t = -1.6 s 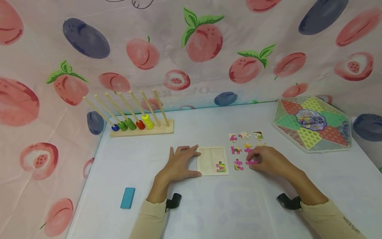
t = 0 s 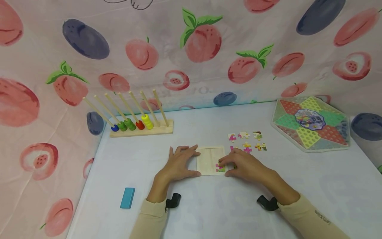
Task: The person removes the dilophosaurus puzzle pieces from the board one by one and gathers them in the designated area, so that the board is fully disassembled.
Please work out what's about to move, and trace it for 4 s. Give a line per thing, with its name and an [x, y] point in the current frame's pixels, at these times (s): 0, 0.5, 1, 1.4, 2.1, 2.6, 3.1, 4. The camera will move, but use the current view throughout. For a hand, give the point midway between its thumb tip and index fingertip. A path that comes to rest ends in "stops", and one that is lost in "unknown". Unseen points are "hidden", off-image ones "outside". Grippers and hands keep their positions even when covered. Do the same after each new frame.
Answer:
pink and green puzzle piece: [220, 167] [222, 166] [222, 166] [222, 166] [243, 154] [265, 155] [269, 160] hidden
right hand: [223, 171] [220, 171] [220, 170] [220, 170] [238, 156] [262, 158] [265, 161] unknown

